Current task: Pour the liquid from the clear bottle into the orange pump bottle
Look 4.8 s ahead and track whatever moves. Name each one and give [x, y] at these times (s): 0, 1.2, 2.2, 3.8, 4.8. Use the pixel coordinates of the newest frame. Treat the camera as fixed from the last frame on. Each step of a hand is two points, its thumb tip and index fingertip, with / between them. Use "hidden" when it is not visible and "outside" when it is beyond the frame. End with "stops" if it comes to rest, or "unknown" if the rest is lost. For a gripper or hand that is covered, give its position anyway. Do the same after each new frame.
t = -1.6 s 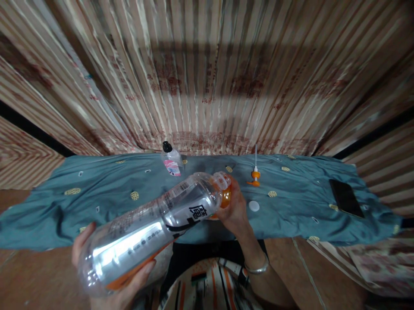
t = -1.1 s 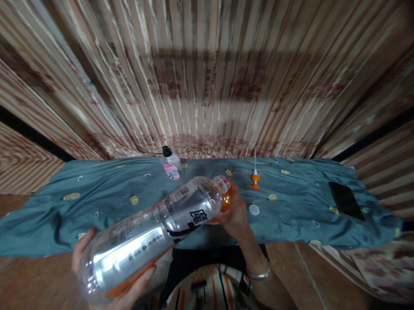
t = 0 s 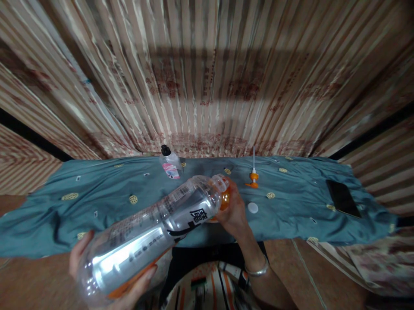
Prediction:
large clear bottle with silver label: [153, 239] [158, 233] [155, 234] [156, 235] [158, 232]
left hand: [150, 255]/[81, 232] [149, 247]/[98, 225] [150, 247]/[97, 220] [149, 252]/[95, 226] [152, 247]/[101, 219]

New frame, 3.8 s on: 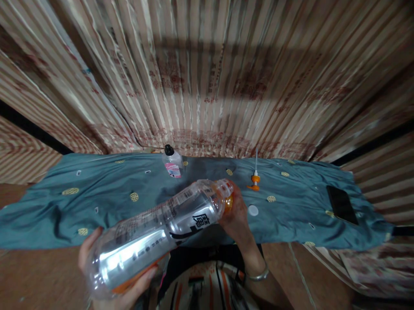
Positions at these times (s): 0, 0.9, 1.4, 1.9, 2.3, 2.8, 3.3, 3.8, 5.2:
left hand: [151, 254]/[97, 227] [154, 251]/[103, 221] [153, 254]/[99, 224] [152, 253]/[95, 225] [152, 254]/[95, 226] [151, 254]/[93, 227] stops

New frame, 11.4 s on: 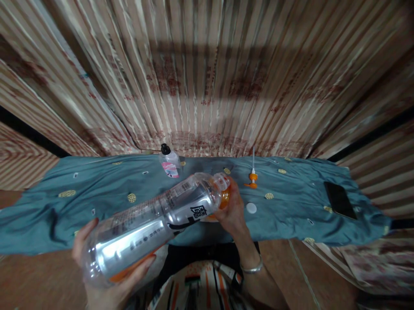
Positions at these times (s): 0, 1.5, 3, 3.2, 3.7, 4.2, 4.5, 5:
left hand: [143, 250]/[89, 225] [146, 251]/[89, 224] [148, 250]/[87, 225] [147, 252]/[84, 225] [149, 251]/[86, 225] stops

